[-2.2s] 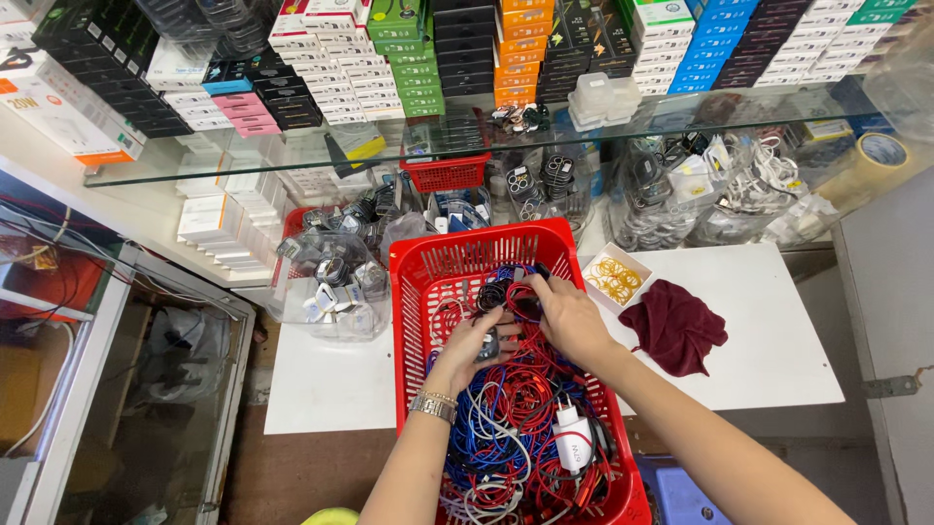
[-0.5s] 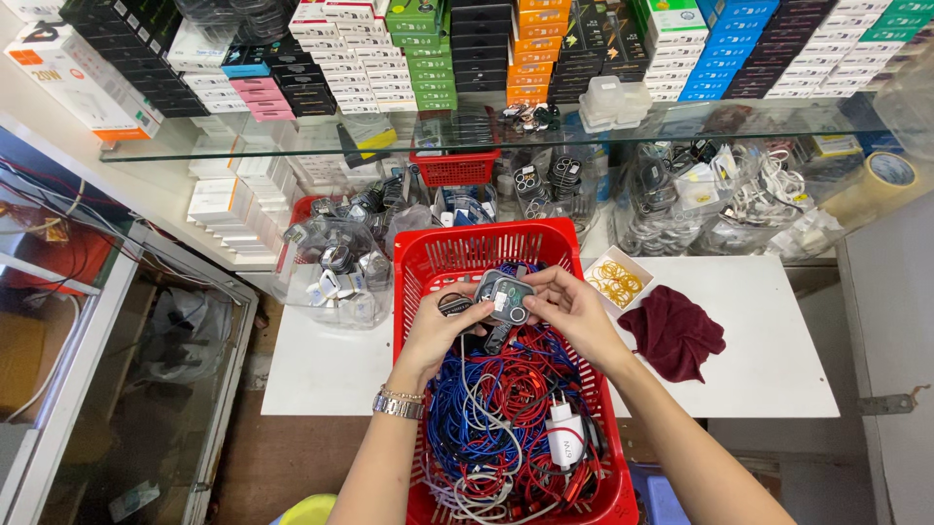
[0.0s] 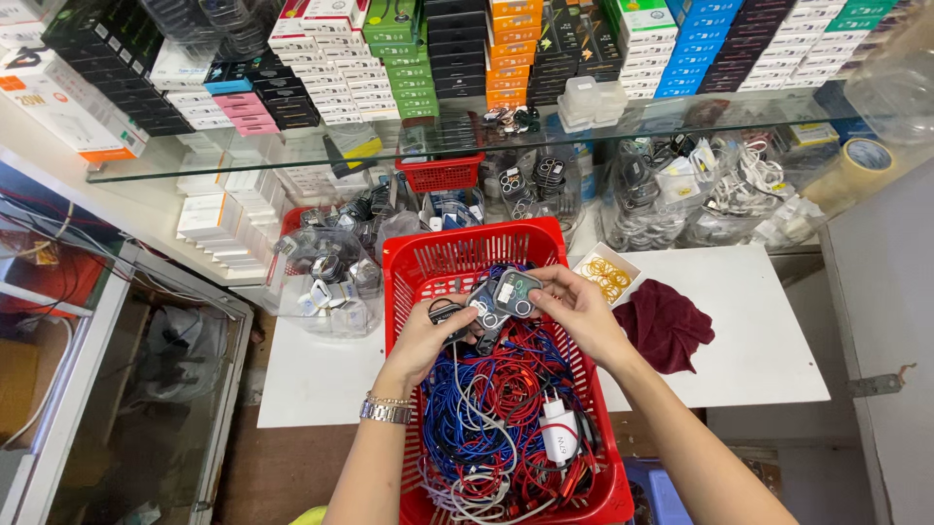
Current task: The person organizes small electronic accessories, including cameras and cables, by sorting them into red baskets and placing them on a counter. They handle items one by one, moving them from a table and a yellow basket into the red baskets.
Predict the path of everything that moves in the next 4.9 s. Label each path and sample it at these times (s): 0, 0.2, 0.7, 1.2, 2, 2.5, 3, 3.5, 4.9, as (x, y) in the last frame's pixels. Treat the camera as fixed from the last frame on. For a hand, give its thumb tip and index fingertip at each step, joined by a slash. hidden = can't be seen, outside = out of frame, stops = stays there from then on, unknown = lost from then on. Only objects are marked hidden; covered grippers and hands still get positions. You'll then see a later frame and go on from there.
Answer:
stack of clear lens protector cases: hidden hidden hidden hidden hidden hidden (497, 271) (496, 282) (536, 283)
clear lens protector case with label: (517, 293) (520, 291) (513, 292) (594, 337) (595, 328) (595, 328) (595, 328) (595, 328) (618, 295)
dark lens protector case: (485, 309) (497, 312) (488, 313) (556, 321) (442, 309) (495, 354) (495, 354) hidden hidden
left hand: (474, 310)/(482, 304) (475, 302)/(482, 303) (482, 276)/(497, 290) (516, 296)/(535, 306) (437, 299)/(468, 308) (514, 367)/(507, 356) (486, 293)/(482, 271) (483, 292)/(493, 278) (533, 261)/(537, 251)
right hand: (534, 295)/(524, 280) (536, 296)/(528, 278) (538, 288)/(532, 271) (602, 343)/(604, 333) (541, 299)/(541, 283) (544, 304)/(543, 292) (510, 259)/(504, 270) (515, 261)/(506, 277) (604, 307)/(620, 287)

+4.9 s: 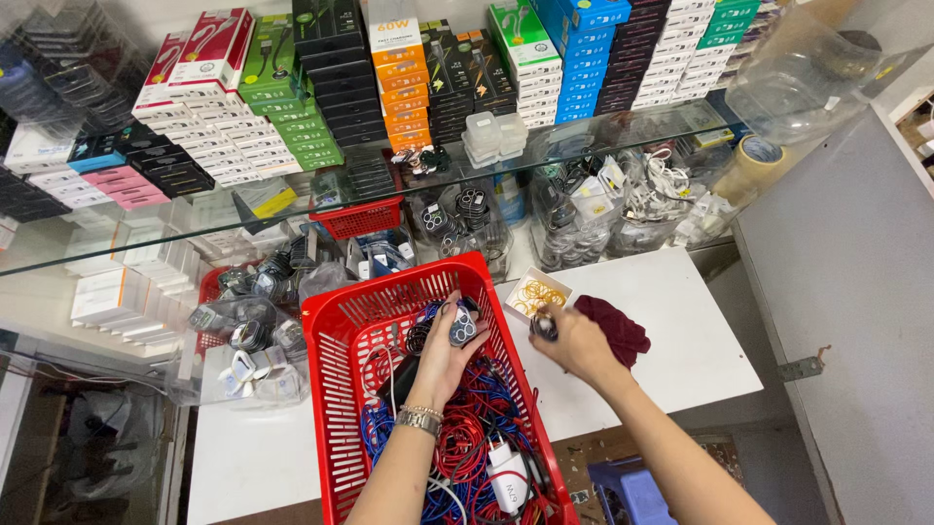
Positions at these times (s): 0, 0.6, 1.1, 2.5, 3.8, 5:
stack of clear lens protector cases: (463, 327) (392, 349) (389, 362) (427, 359) (401, 360) hidden
left hand: (455, 305)/(461, 292) (387, 332)/(391, 326) (383, 338)/(391, 337) (433, 343)/(442, 339) (403, 344)/(413, 339) (421, 378)/(433, 346)
right hand: (534, 339)/(549, 316) (469, 301)/(471, 299) (451, 298)/(444, 286) (478, 378)/(476, 364) (546, 482)/(510, 426) (476, 360)/(478, 328)

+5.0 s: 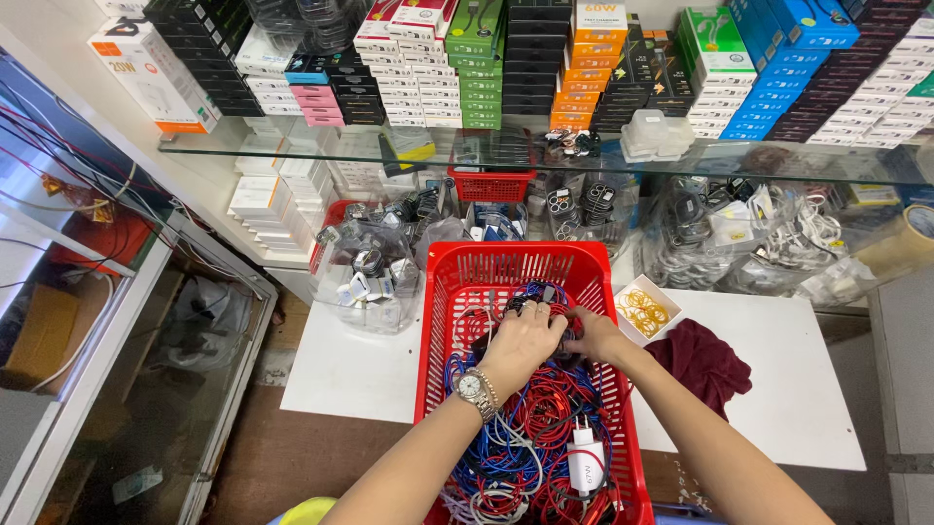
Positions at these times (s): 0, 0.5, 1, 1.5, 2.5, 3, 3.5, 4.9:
stack of clear lens protector cases: hidden (512, 343) (512, 342) (501, 346) (525, 316) (531, 330) (537, 336) (560, 323)
left hand: (529, 347)/(550, 320) (528, 339)/(529, 331) (521, 333)/(536, 317) (515, 341)/(530, 321) (508, 288)/(537, 292) (506, 303)/(538, 302) (514, 313)/(541, 310) (558, 311)/(549, 292)
right hand: (568, 348)/(575, 319) (583, 358)/(577, 318) (568, 343)/(560, 333) (569, 323)/(553, 293) (539, 329)/(540, 271) (535, 367)/(517, 303) (534, 371)/(520, 318) (562, 335)/(542, 299)

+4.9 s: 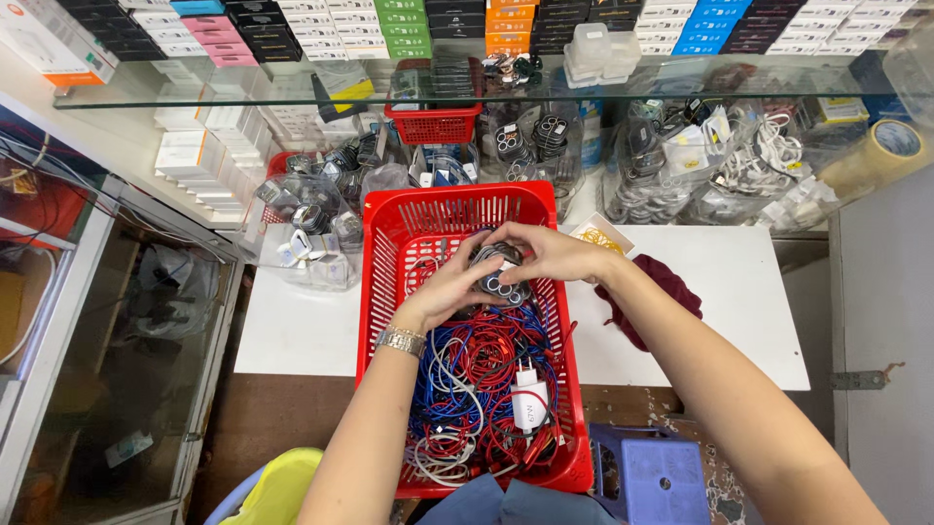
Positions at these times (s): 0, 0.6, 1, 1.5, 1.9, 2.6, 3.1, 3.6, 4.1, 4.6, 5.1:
stack of clear lens protector cases: (501, 273) (508, 260) (519, 254) (506, 257) (506, 254) (480, 273) (456, 286) (443, 281) (461, 272) (516, 223) (511, 225)
left hand: (495, 261)/(491, 241) (504, 249)/(489, 232) (507, 241)/(503, 231) (495, 244)/(502, 232) (498, 247)/(507, 241) (466, 268)/(485, 255) (447, 278)/(464, 268) (444, 274)/(436, 254) (446, 261)/(451, 251) (475, 223)/(480, 218) (480, 213)/(492, 207)
right hand: (501, 285)/(482, 249) (521, 242)/(503, 239) (576, 252)/(576, 246) (571, 254)/(581, 247) (596, 239)/(597, 237) (503, 257)/(497, 256) (529, 233)/(486, 243) (483, 274)/(470, 278) (481, 254)/(477, 241) (532, 218)/(522, 216) (526, 215)/(509, 222)

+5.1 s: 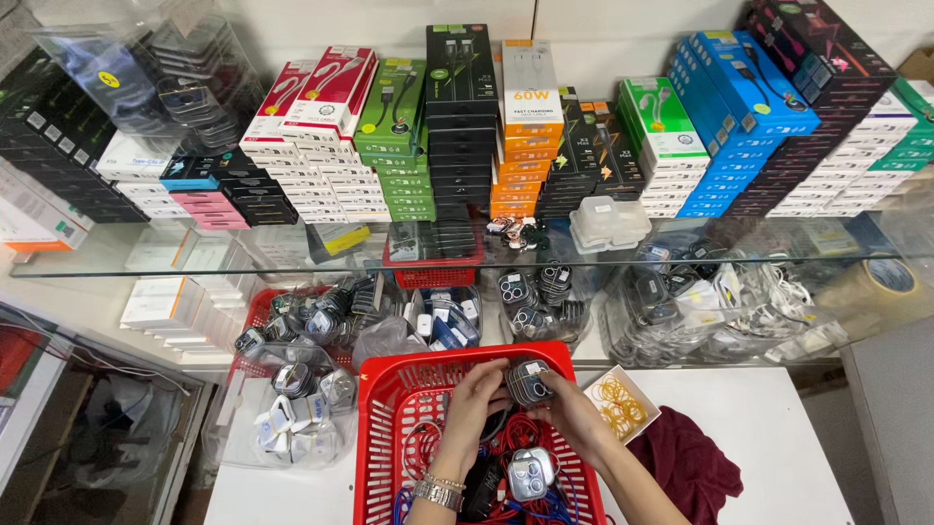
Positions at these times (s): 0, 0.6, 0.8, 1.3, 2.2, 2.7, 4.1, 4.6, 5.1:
stack of clear lens protector cases: (528, 382) (549, 289) (531, 317) stops
small bundle of lens protector cases: (531, 474) (531, 474) (531, 474) (534, 457) (490, 438) (521, 468) (581, 433) (576, 436) (600, 443)
left hand: (496, 374)/(507, 363) (517, 335)/(514, 310) (512, 340)/(509, 315) (532, 452)/(527, 420) (490, 440)/(486, 418) (520, 459)/(524, 433) (585, 423)/(587, 417) (579, 427)/(581, 419) (596, 434)/(603, 425)
right hand: (545, 373)/(525, 377) (557, 289)/(567, 276) (556, 292)/(561, 286) (551, 352)/(549, 338) (535, 463)/(530, 434) (538, 438)/(525, 416) (651, 390)/(653, 375) (596, 407)/(600, 399) (611, 407)/(614, 405)

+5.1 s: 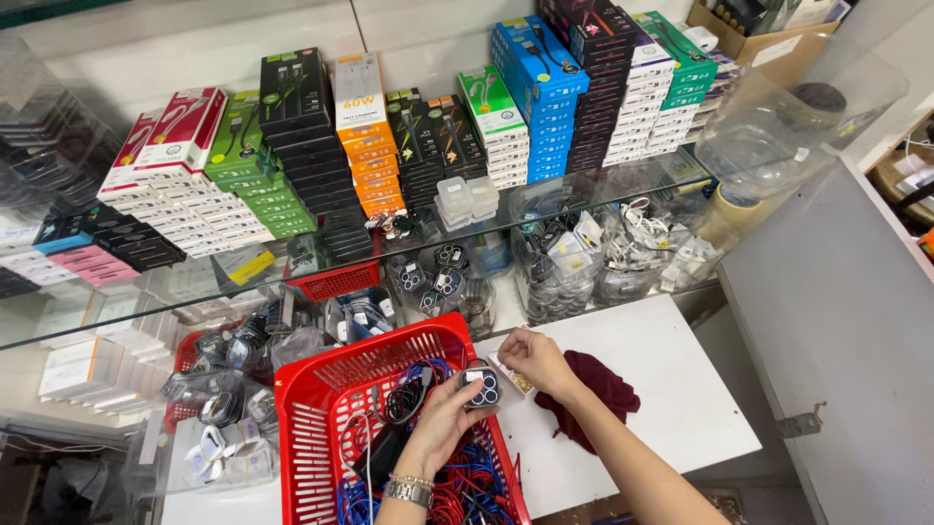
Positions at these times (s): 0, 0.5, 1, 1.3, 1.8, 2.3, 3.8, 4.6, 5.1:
small bundle of lens protector cases: (482, 386) (429, 416) (381, 418) (387, 427) (428, 359) (438, 264) (425, 284) stops
gray lens protector case: hidden hidden hidden hidden hidden hidden (341, 411) (318, 418) (305, 424)
bunch of red cables: (450, 496) (450, 496) (450, 496) (450, 496) (450, 496) (450, 496) (450, 496) (437, 473) (391, 421)
left hand: (477, 379)/(486, 372) (429, 407)/(439, 388) (406, 423)/(384, 383) (393, 418)/(389, 390) (417, 380)/(408, 348) (392, 393)/(396, 377) (342, 410)/(337, 407) (318, 413)/(313, 410) (307, 423)/(300, 419)
right hand: (503, 359)/(507, 356) (488, 366)/(476, 376) (385, 453)/(381, 445) (429, 415)/(430, 410) (447, 349)/(448, 329) (439, 276)/(444, 257) (428, 446)/(414, 422) (440, 484)/(418, 443) (392, 418)/(385, 369)

